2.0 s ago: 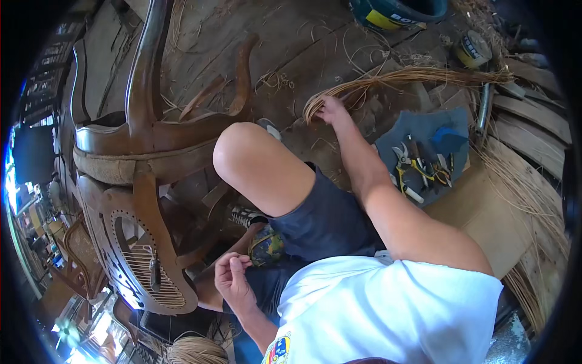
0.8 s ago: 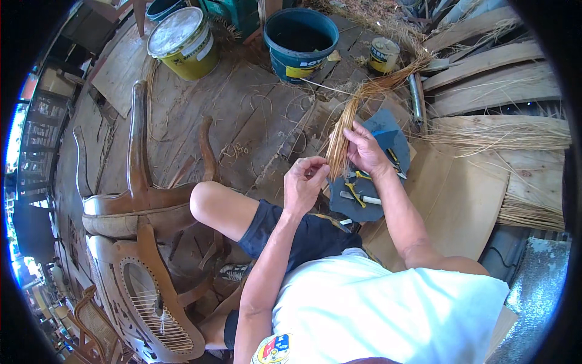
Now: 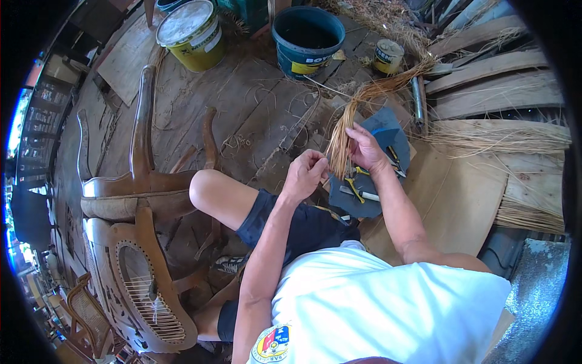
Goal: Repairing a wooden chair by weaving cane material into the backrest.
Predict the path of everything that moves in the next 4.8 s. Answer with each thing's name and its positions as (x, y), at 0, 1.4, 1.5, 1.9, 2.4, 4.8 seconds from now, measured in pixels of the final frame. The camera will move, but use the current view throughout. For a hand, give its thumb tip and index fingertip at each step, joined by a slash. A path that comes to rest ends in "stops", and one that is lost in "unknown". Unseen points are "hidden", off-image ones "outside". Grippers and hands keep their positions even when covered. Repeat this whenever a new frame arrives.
bundle of long cane strips: (366, 93) (360, 98) (359, 98) (358, 99) (359, 99) (346, 101)
left hand: (325, 160)/(324, 160) (319, 159)/(321, 150) (319, 159)/(322, 149) (313, 153)/(314, 149) (308, 152)/(311, 159) unknown
right hand: (348, 129)/(340, 124) (345, 124)/(335, 123) (348, 123)/(338, 121) (343, 124)/(332, 123) (349, 110)/(337, 112) (313, 113)/(312, 119)

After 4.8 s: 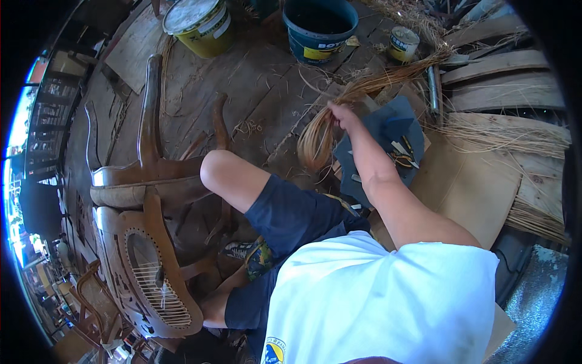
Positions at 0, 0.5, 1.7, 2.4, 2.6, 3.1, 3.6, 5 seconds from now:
bundle of long cane strips: (364, 87) (332, 119) stops
single cane strand: hidden hidden (191, 251) (284, 188) (289, 182) (288, 142) (281, 136) (264, 136)
left hand: (63, 333)/(59, 323) (101, 225)/(101, 212) (228, 208)/(227, 202) (243, 253)/(247, 254) (244, 254)/(248, 255) (284, 228)/(289, 225) (286, 208)/(292, 210) (275, 201)/(282, 200)
right hand: (329, 99)/(329, 104) (206, 58)/(192, 40) (251, 185)/(247, 176) (350, 92)/(353, 90) (358, 82)/(362, 80) (384, 116)/(388, 108) (367, 181)/(375, 174) (396, 170)/(401, 160)

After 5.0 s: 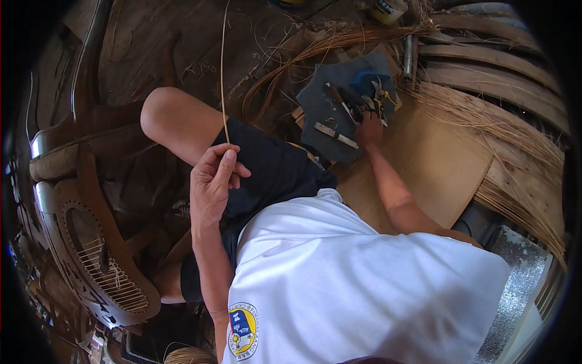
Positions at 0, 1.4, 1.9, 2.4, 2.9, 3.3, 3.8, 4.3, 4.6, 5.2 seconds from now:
single cane strand: (222, 68) (223, 69) (289, 42) (256, 33) (265, 27) (222, 30) (209, 69) (274, 37) (272, 46) (270, 45)
black metal spokeshave: (350, 100) (323, 119) (325, 110) (296, 95) (279, 90) (259, 76) (242, 86) (252, 88) (245, 80) (239, 85)
left hand: (231, 149)/(239, 148) (233, 150)/(241, 149) (283, 115)/(285, 113) (269, 111)/(272, 111) (271, 97)/(272, 98) (256, 85)/(265, 84) (249, 89)/(257, 89) (256, 102)/(260, 105) (257, 101)/(262, 104) (250, 108)/(250, 107)
right hand: (358, 125)/(365, 115) (335, 126)/(336, 114) (317, 126)/(318, 123) (301, 115)/(296, 99) (296, 90)/(296, 92) (277, 89)/(282, 66) (266, 93)/(266, 82) (276, 82)/(279, 89) (261, 88)/(265, 87) (257, 80)/(264, 92)

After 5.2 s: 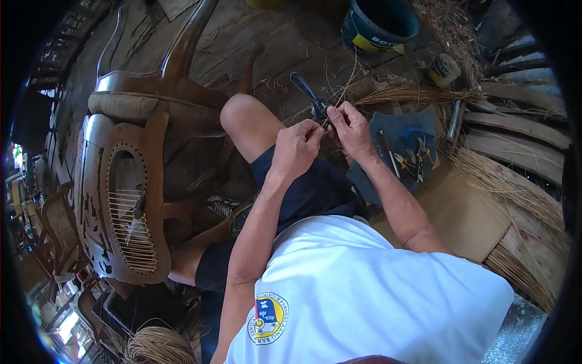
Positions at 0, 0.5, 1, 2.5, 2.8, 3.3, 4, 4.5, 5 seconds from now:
single cane strand: (347, 84) (353, 79) (325, 114) (292, 164) (288, 131) (302, 113) (288, 161) (286, 134) (207, 186)
black metal spokeshave: (320, 108) (314, 112) (332, 87) (307, 84) (288, 100) (309, 91) (304, 93) (307, 82) (297, 87)
left hand: (319, 130)/(318, 130) (317, 123)/(313, 125) (316, 137)/(304, 150) (238, 317)/(224, 309) (263, 163)/(255, 139) (290, 137)/(280, 153) (231, 178)/(231, 142) (283, 155)/(271, 167) (169, 296)/(172, 206)
right hand: (331, 109)/(333, 121) (321, 109)/(327, 123) (341, 82)/(343, 93) (316, 74)/(321, 87) (297, 93)/(308, 107) (316, 85)/(319, 98) (312, 85)/(318, 99) (313, 73)/(318, 84) (304, 79)/(309, 91)

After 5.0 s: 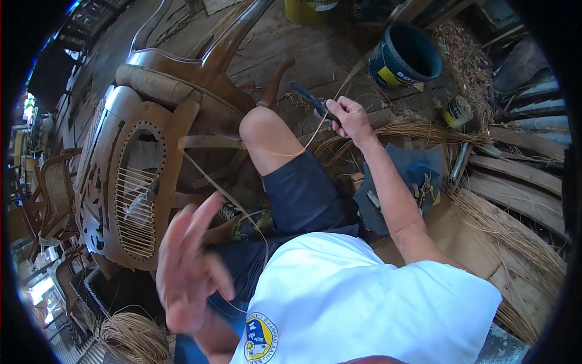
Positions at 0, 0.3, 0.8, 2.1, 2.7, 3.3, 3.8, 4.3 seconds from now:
single cane strand: (218, 187) (188, 126) (170, 148) (245, 200) (303, 166) (261, 156) (225, 149) (168, 182)
black metal spokeshave: (321, 107) (316, 106) (314, 105) (326, 114) (353, 96) (349, 104) (325, 149) (349, 114)
left hand: (186, 286)/(195, 198) (308, 106)/(311, 118) (320, 113)/(315, 126) (331, 130)/(330, 134) (280, 194)/(273, 199) (254, 156)/(248, 151) (325, 140)/(319, 132) unknown
right hand: (328, 101)/(331, 113) (323, 100)/(330, 114) (324, 99)/(328, 111) (340, 116)/(342, 118) (362, 92)/(363, 103) (365, 101)/(363, 109) (333, 143)/(339, 140) (354, 114)/(358, 117)

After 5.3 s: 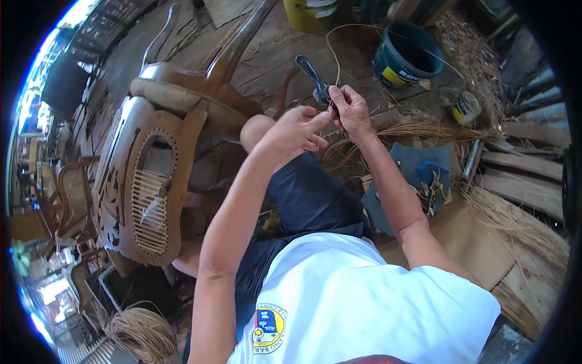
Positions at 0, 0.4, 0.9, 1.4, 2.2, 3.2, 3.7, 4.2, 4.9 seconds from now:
single cane strand: (338, 66) (323, 53) (294, 191) (290, 187) (294, 222) (290, 188) (279, 197) (286, 168) (276, 189)
black metal spokeshave: (322, 90) (290, 99) (344, 80) (311, 107) (341, 102) (362, 80) (329, 76) (318, 91) (341, 66)
left hand: (328, 108)/(321, 117) (297, 114)/(284, 128) (212, 305)/(207, 305) (316, 120)/(315, 132) (217, 295)/(197, 273) (247, 252)/(232, 266) (216, 307)/(213, 301) (314, 107)/(317, 118) (268, 143)/(274, 146)
right hand: (333, 88)/(334, 102) (300, 91)/(308, 107) (352, 74)/(356, 87) (317, 99)/(325, 113) (345, 93)/(350, 106) (366, 74)/(362, 84) (337, 70)/(337, 78) (323, 87)/(326, 92) (342, 66)/(351, 72)

